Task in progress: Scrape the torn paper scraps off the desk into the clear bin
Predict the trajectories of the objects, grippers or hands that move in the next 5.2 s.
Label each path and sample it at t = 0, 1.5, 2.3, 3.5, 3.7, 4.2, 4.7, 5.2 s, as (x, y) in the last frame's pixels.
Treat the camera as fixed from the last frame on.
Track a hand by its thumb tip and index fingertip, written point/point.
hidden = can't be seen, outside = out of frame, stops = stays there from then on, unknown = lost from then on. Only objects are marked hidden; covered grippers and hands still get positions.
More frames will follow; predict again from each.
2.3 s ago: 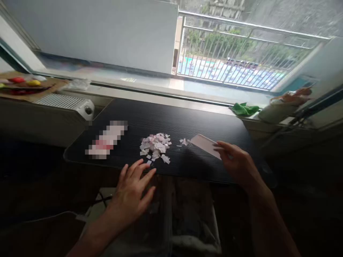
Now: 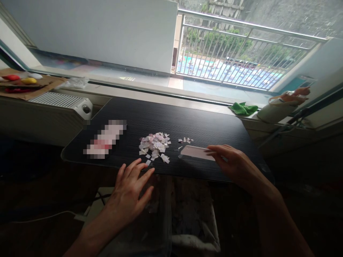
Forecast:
white plastic scraper card: (197, 153) (207, 152) (193, 150) (214, 153) (209, 142) (208, 144) (205, 140) (198, 136)
left hand: (147, 183)/(153, 170) (149, 185)/(155, 172) (170, 191)/(170, 170) (169, 208)/(177, 184) (165, 206)/(173, 183) (161, 200)/(169, 178) stops
right hand: (214, 154)/(203, 150) (222, 155)/(214, 151) (203, 148)/(196, 143) (225, 154)/(218, 148) (220, 145)/(215, 138) (219, 145)/(212, 140) (217, 141)/(210, 137) (208, 136)/(200, 132)

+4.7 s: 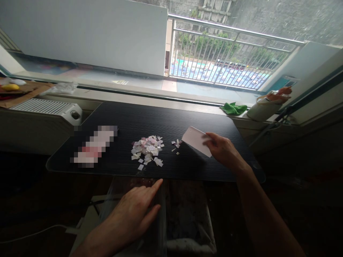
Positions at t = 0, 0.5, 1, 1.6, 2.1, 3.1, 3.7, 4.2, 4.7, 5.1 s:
white plastic scraper card: (197, 141) (190, 138) (208, 158) (216, 165) (182, 174) (179, 186) (182, 185) (177, 180) (187, 178) (184, 180)
left hand: (154, 205)/(161, 182) (154, 205)/(160, 183) (155, 203)/(161, 181) (152, 204)/(158, 182) (156, 204)/(162, 180) (136, 213)/(141, 188) (140, 208)/(144, 183) (144, 204)/(147, 179) stops
right hand: (208, 142)/(202, 138) (199, 137)/(192, 134) (220, 157)/(213, 154) (224, 167)/(219, 160) (192, 174)/(188, 166) (192, 185)/(188, 174) (192, 184)/(189, 175) (190, 177)/(186, 166) (196, 179)/(193, 168) (193, 180)/(189, 168)

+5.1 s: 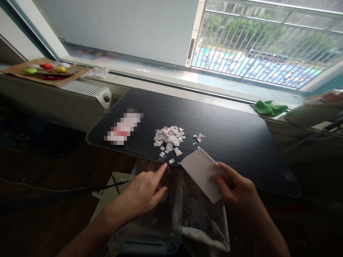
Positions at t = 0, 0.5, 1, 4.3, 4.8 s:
white plastic scraper card: (204, 174) (208, 171) (230, 147) stops
left hand: (162, 187)/(165, 166) (165, 181)/(169, 162) (162, 166)/(169, 161) (137, 181)/(148, 169) (147, 176)/(155, 162)
right hand: (216, 176)/(210, 164) (225, 173)/(221, 163) (241, 158)/(243, 151) unknown

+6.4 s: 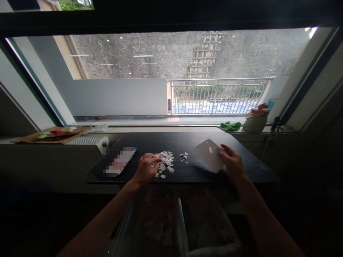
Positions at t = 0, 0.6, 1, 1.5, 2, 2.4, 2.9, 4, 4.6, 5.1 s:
white plastic scraper card: (210, 155) (185, 163) (185, 166) (183, 173) (176, 170) (176, 173) (178, 167) (197, 164) (201, 165) (201, 173)
left hand: (159, 163)/(164, 162) (156, 169)/(160, 167) stops
right hand: (216, 150)/(216, 145) (193, 161)/(188, 158) (196, 164)/(190, 161) (192, 169)/(186, 167) (186, 166)/(180, 164) (187, 168)/(179, 167) (188, 164)/(182, 161) (205, 161)/(197, 159) (208, 161)/(203, 160) (210, 166)/(205, 166)

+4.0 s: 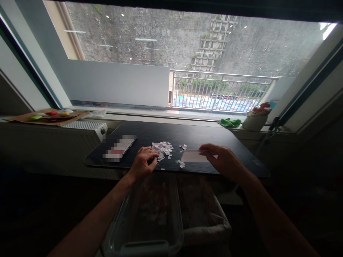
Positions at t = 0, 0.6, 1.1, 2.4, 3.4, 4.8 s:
white plastic scraper card: (196, 156) (200, 157) (200, 164) (181, 170) (189, 157) (185, 153)
right hand: (204, 153)/(197, 151) (207, 154)/(202, 153) (208, 158)/(204, 158) (190, 164)/(184, 162) (193, 152)/(188, 149) (194, 150)/(188, 149)

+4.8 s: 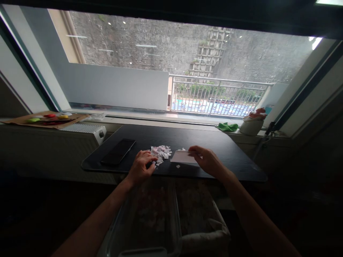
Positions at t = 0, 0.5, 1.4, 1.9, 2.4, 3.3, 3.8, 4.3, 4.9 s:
white plastic scraper card: (184, 157) (188, 160) (187, 156) (189, 158) (198, 164) (201, 168) (202, 162) (198, 151) (203, 156)
small cluster of torn paper scraps: (183, 149) (183, 149) (183, 149) (183, 149) (183, 149) (183, 149) (183, 149) (183, 154) (183, 161)
left hand: (154, 163)/(159, 161) (124, 153)/(126, 148) (148, 157)/(151, 153) stops
right hand: (193, 154)/(187, 153) (197, 156)/(192, 155) (198, 153)/(193, 152) (197, 153)/(192, 152) (207, 159)/(202, 160) (209, 163)/(205, 162) (209, 155)/(205, 154) (203, 146)/(200, 145) (209, 154)/(207, 151)

